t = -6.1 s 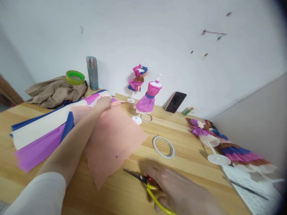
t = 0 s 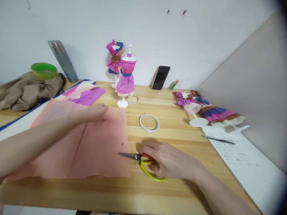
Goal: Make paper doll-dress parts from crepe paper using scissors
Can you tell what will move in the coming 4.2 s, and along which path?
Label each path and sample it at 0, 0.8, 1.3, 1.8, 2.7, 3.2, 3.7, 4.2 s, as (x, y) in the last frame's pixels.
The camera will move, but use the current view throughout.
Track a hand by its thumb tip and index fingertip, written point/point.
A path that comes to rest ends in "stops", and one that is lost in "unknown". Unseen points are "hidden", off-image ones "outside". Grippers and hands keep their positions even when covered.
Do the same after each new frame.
scissors with red and yellow handles: (143, 159) (160, 131) (167, 123) (160, 131) (144, 148) (146, 138) (146, 139) (163, 145)
large peach crepe paper sheet: (83, 143) (108, 145) (109, 147) (101, 134) (95, 132) (92, 136) (93, 132) (91, 132)
left hand: (105, 117)/(105, 114) (128, 108)/(132, 100) (127, 114)/(121, 108) (107, 79)/(101, 82) (115, 76)/(108, 77) (106, 80)/(104, 71) (88, 75)/(86, 59) (95, 77)/(92, 59)
right hand: (157, 161)/(144, 159) (151, 136)/(156, 130) (159, 125)/(162, 122) (151, 135)/(153, 129) (142, 157)/(139, 146) (143, 143)/(142, 135) (152, 142)/(143, 130) (136, 143)/(117, 139)

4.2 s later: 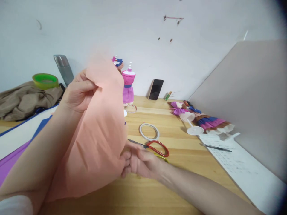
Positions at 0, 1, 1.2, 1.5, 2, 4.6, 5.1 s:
large peach crepe paper sheet: (96, 140) (134, 119) (131, 117) (131, 123) (126, 117) (123, 119) (123, 119)
left hand: (103, 88)/(103, 73) (110, 81)/(109, 74) (109, 81)/(107, 75) (102, 84)/(101, 80) (106, 88)/(107, 85) (95, 93)/(100, 90) (105, 93)/(106, 79)
right hand: (141, 151)/(120, 148) (166, 83)/(167, 77) (165, 85)/(167, 83) (169, 90)/(173, 92) (161, 92)/(164, 95) (155, 97)/(155, 89) (155, 96)/(157, 93)

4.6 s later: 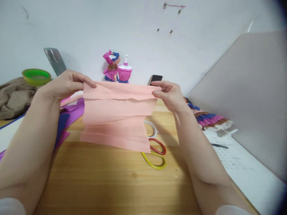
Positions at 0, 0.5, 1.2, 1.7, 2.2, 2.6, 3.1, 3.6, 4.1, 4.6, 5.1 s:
left hand: (87, 89)/(93, 86) (99, 89)/(99, 74) (97, 88)/(96, 86) (98, 90)/(96, 89) (94, 90)/(92, 87) (94, 85)/(91, 86) (93, 84)/(91, 84) (94, 79)/(85, 84) (92, 81)/(89, 81) (91, 83)/(80, 87) (92, 83)/(90, 83)
right hand: (152, 93)/(152, 85) (152, 92)/(154, 89) (151, 95)/(153, 90) (150, 95)/(155, 95) (149, 96)/(156, 95) (151, 95)/(156, 94) (151, 95)/(157, 94) (154, 93)/(157, 93) stops

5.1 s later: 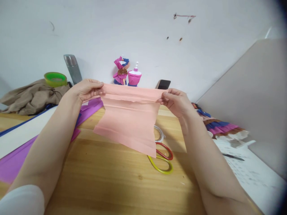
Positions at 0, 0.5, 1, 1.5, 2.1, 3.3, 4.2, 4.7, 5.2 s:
large peach crepe paper sheet: (130, 117) (131, 118) (129, 119) (130, 120) (131, 120) (124, 118) (123, 115) (123, 115) (121, 112)
left hand: (104, 85)/(103, 86) (118, 95)/(106, 92) (117, 96)/(113, 95) (119, 97)/(119, 94) (116, 92)/(113, 93) (118, 95)/(117, 95) (100, 86)/(98, 87) (103, 80)/(103, 81) (104, 73)/(104, 72)
right hand: (161, 94)/(166, 96) (156, 98)/(163, 97) (149, 99)/(154, 103) (151, 99)/(153, 100) (153, 99)/(155, 100) unknown

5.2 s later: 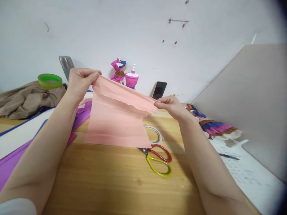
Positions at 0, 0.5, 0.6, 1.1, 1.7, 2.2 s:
large peach crepe paper sheet: (119, 115) (119, 116) (119, 116) (120, 118) (119, 118) (100, 104)
left hand: (101, 75)/(101, 74) (102, 77)/(102, 76) (102, 78)/(103, 75) (102, 87)/(100, 86) (100, 87)/(98, 89) (75, 54)/(73, 57)
right hand: (154, 105)/(154, 108) (155, 104)/(155, 107) (154, 104)/(155, 107) (153, 106)/(154, 110) (152, 106)/(152, 110) (134, 110)/(138, 119)

